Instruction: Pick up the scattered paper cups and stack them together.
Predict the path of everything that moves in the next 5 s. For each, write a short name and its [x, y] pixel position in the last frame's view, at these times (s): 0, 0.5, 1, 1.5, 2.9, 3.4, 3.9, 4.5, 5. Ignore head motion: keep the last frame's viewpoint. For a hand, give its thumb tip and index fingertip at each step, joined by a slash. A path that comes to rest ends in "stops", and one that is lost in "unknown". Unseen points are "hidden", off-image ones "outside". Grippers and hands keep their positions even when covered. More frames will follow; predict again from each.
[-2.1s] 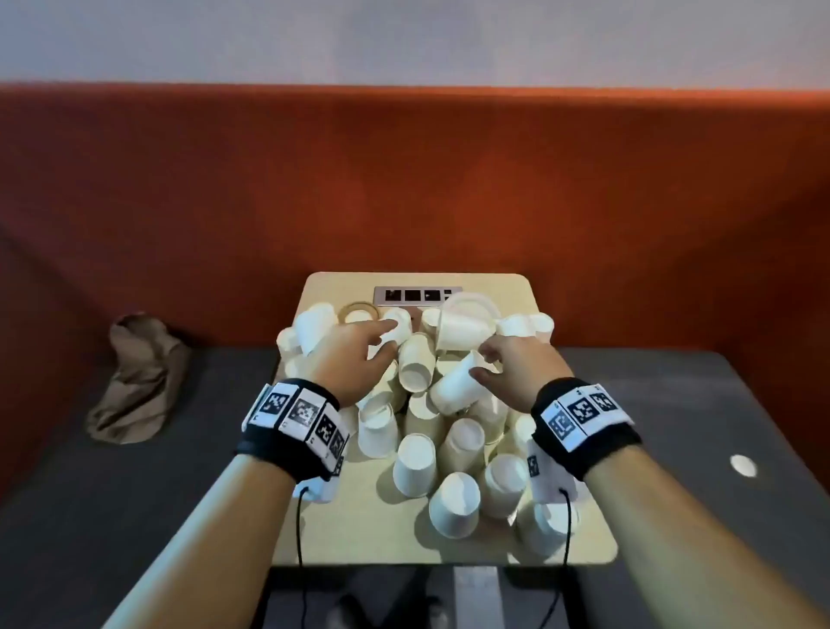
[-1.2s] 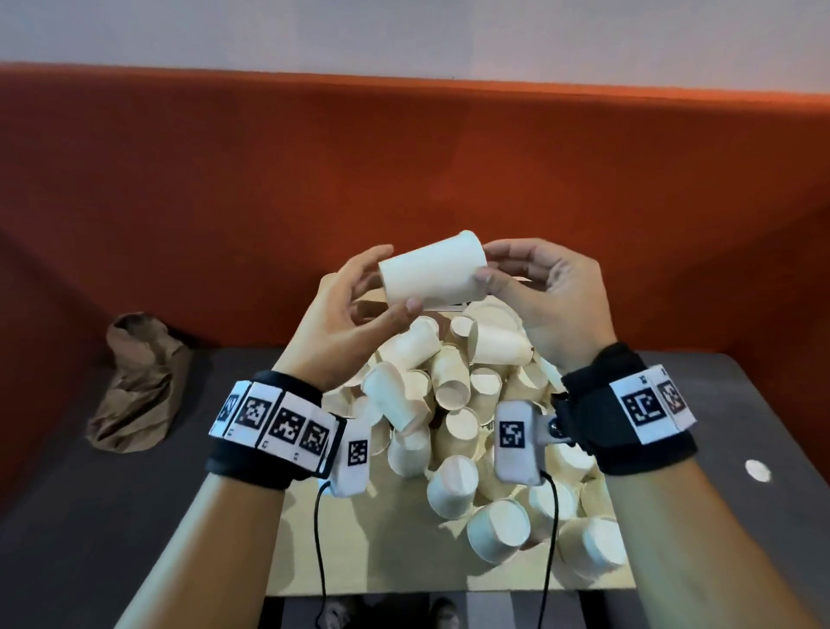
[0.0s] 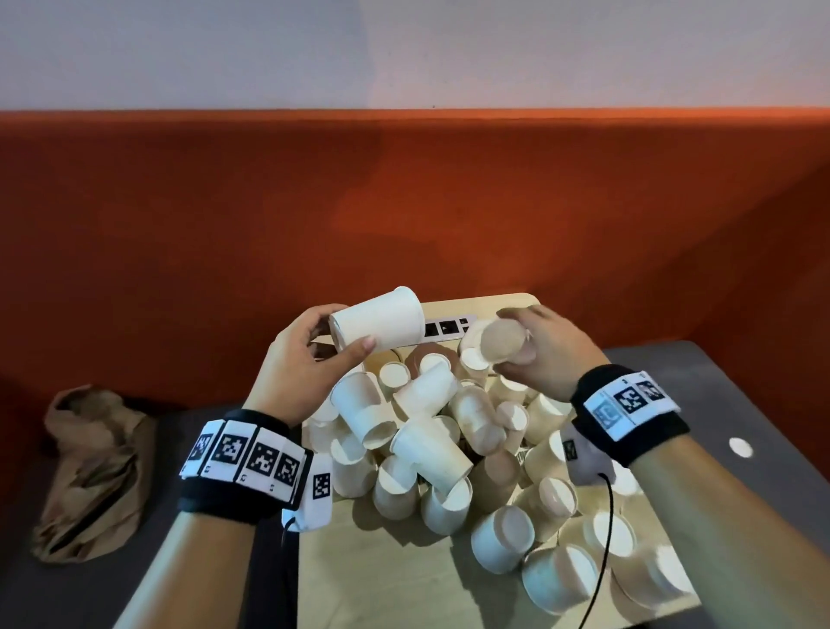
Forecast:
white paper cup: [377, 320] [374, 315] [383, 314] [375, 319] [357, 277] [378, 334] [375, 347] stops
white paper cup: [503, 341] [464, 279] [449, 300] [428, 323] hidden hidden hidden hidden hidden
left hand: [372, 339]/[354, 308] [359, 361]/[346, 305] [364, 330]/[352, 300] [331, 293]/[349, 300] [346, 334]/[323, 290] [344, 369]/[342, 345] [342, 379]/[342, 369] [341, 379]/[340, 355] [353, 379]/[340, 347]
right hand: [497, 366]/[499, 311] [488, 283]/[488, 261] [466, 308]/[457, 276] [408, 371]/[412, 305] [361, 293]/[377, 254] [386, 330]/[379, 306] [381, 348]/[375, 323] [389, 331]/[386, 314] [394, 457]/[407, 390]

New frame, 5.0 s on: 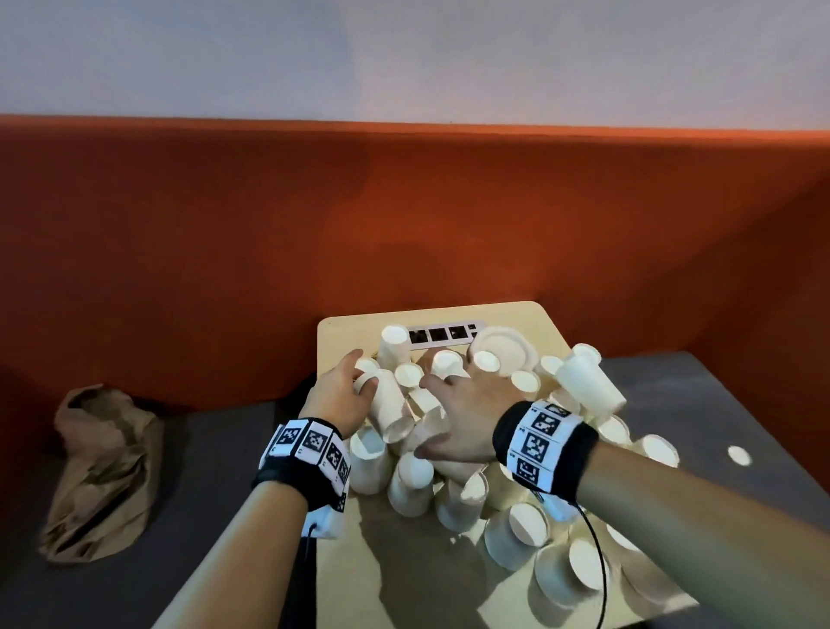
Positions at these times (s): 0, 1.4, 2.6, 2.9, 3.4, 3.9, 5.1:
white paper cup: [388, 405] [364, 283] [456, 280] hidden hidden hidden hidden
white paper cup: [447, 457] [467, 262] [481, 272] [471, 292] [451, 335] stops
white paper cup: [439, 394] [439, 394] [439, 394] [439, 394] [439, 394] [439, 394] [454, 385]
left hand: [372, 377]/[359, 346] [319, 272]/[302, 253] [450, 294]/[437, 259] [444, 318]/[437, 291] [431, 368]/[424, 348] [430, 372]/[422, 355] [460, 391]/[456, 359]
right hand: [417, 450]/[426, 387] [498, 265]/[493, 226] [507, 272]/[520, 256] [484, 295]/[487, 279] [460, 332]/[460, 322] [457, 340]/[458, 331] [488, 405]/[497, 379]

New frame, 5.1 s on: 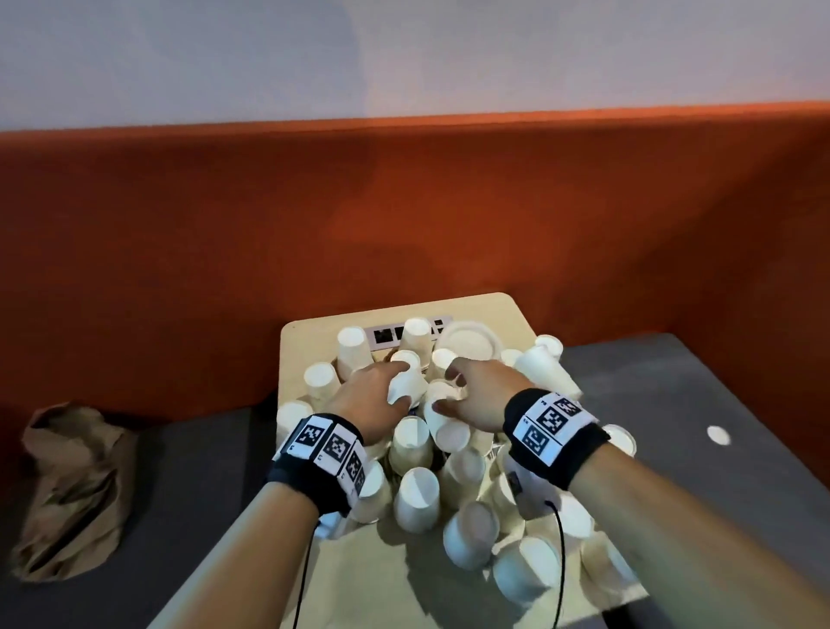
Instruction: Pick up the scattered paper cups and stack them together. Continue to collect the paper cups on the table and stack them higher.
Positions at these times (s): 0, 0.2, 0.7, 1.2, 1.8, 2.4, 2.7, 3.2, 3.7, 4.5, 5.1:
white paper cup: [445, 418] [440, 408] [438, 407] [441, 367] [337, 358] [319, 374] [324, 373] [336, 370] [366, 358] hidden hidden
white paper cup: [406, 386] [403, 391] [393, 399] [388, 396] [375, 400] [395, 396] [395, 396] [421, 329] [405, 341] [453, 296] [471, 321]
left hand: [407, 393]/[405, 359] [404, 401]/[404, 363] [385, 412]/[391, 378] [383, 406]/[387, 361] [347, 397]/[333, 339] [326, 406]/[307, 360] [331, 404]/[313, 360] [343, 402]/[320, 360] [403, 401]/[353, 299] [466, 352]/[401, 277] [467, 380]/[452, 343]
right hand: [433, 407]/[447, 378] [428, 439]/[452, 383] [439, 434]/[454, 402] [455, 365]/[464, 343] [358, 320]/[370, 324] [408, 367]/[419, 357] [413, 369]/[417, 355] [451, 309]/[443, 296] [446, 317]/[433, 303] [464, 279]/[473, 253] [482, 317]/[486, 291]

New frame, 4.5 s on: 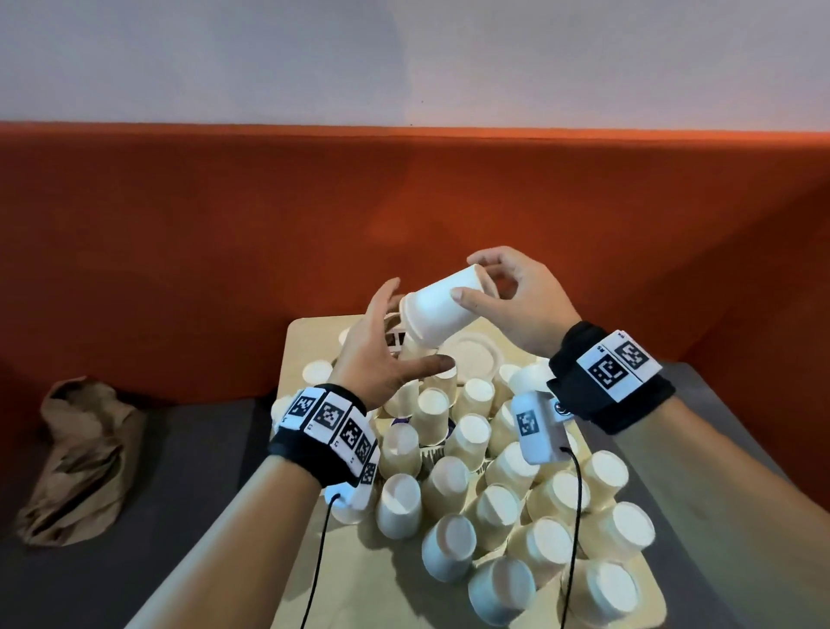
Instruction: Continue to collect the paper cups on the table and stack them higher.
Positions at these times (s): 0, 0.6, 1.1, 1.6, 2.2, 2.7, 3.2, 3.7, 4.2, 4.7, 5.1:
white paper cup: [447, 306] [472, 332] [469, 350] [480, 348] stops
white paper cup: hidden hidden hidden hidden [577, 396] [588, 396] [621, 391] [562, 446] [526, 448] [513, 443] [498, 422]
white paper cup: [603, 590] [603, 590] [603, 590] [603, 590] [603, 590] [603, 590] [603, 590] [603, 590] [603, 590] [624, 598] [650, 483]
left hand: [453, 362]/[399, 283] [459, 391]/[448, 353] [447, 390]/[438, 359] [474, 374]/[472, 352] [499, 382]/[498, 361] [507, 387]/[506, 365] [528, 402]/[531, 373] [558, 494]/[552, 402] [527, 490]/[522, 435] [515, 485]/[507, 431] [501, 463]/[497, 409]
right hand: [457, 290]/[469, 265] [481, 329]/[488, 304] [471, 349]/[480, 338] [549, 299]/[554, 308] [569, 390]/[583, 388] [594, 383]/[606, 390] [645, 374]/[651, 389] [600, 426]/[607, 447] [629, 542]/[651, 547] [615, 569]/[644, 570] [654, 455]/[668, 459]

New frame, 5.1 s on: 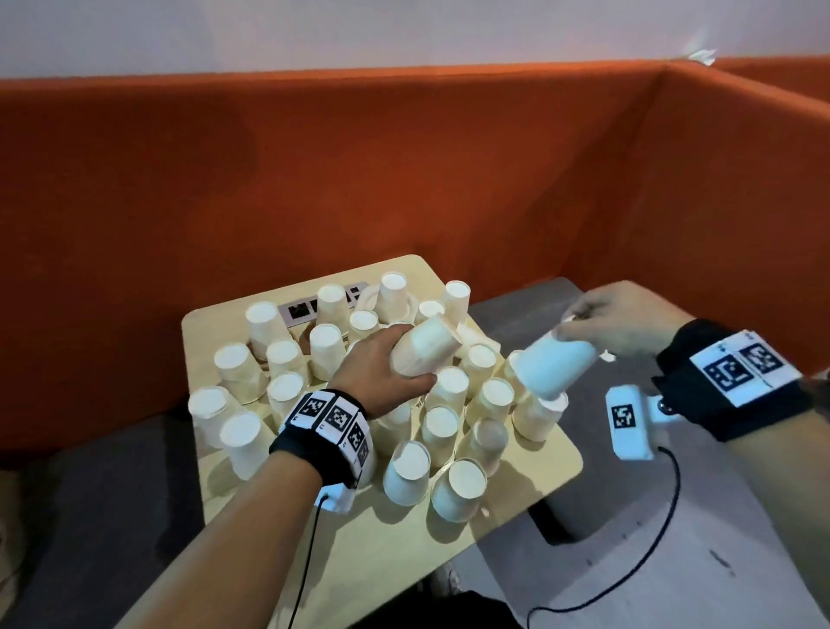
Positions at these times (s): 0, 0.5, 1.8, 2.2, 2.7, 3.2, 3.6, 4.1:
white paper cup: [425, 346] [419, 304] [434, 267] hidden hidden hidden hidden hidden
white paper cup: [554, 363] [489, 262] [494, 230] [459, 231] [434, 264] [433, 268] [454, 257] [454, 257]
left hand: [436, 380]/[421, 336] [442, 329]/[408, 279] [426, 294]/[390, 240] [385, 302]/[367, 260] [383, 308]/[366, 271] [390, 310]/[377, 274] [423, 311]/[411, 277] [422, 317]/[410, 284]
right hand: [553, 332]/[563, 334] [508, 254]/[492, 232] [460, 241]/[468, 222] [435, 246]/[437, 234] [408, 278]/[406, 270] [415, 295]/[396, 268] [459, 284]/[445, 264] [458, 298]/[450, 273]

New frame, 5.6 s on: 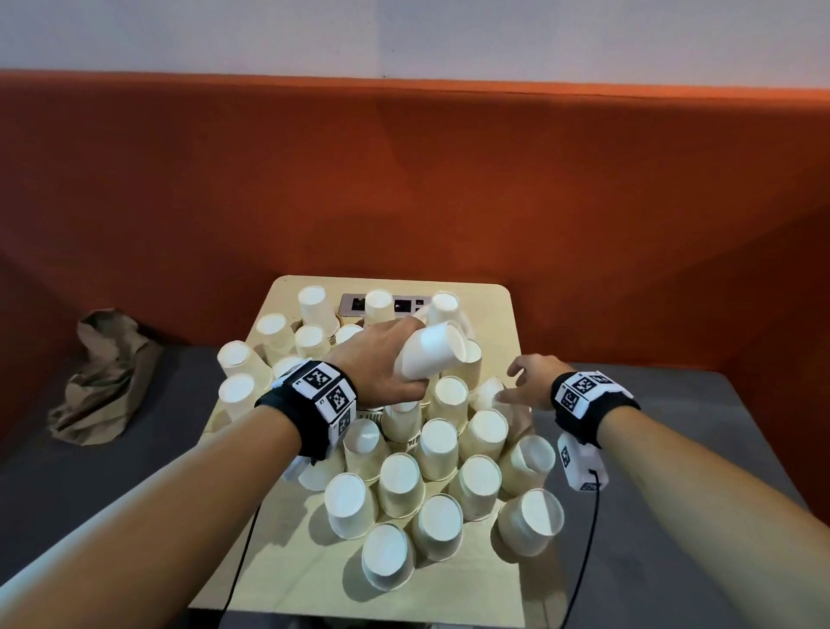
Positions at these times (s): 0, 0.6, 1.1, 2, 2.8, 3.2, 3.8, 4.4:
white paper cup: [429, 351] [427, 344] [399, 355] [281, 340] hidden hidden hidden hidden
white paper cup: [498, 402] [505, 379] [458, 333] [341, 319] [357, 277] [358, 304] [359, 306] [323, 314]
left hand: [426, 386]/[422, 341] [435, 379]/[419, 332] [414, 389]/[402, 314] [339, 368]/[335, 299] [313, 360]/[317, 307] [319, 372]/[316, 341] [312, 374]/[315, 335] [321, 393]/[335, 361]
right hand: [494, 398]/[509, 377] [499, 397]/[513, 379] [471, 343]/[478, 312] [351, 314]/[364, 268] [366, 274]/[380, 263] [365, 290]/[378, 281] [372, 312]/[383, 296] [334, 346]/[340, 334]

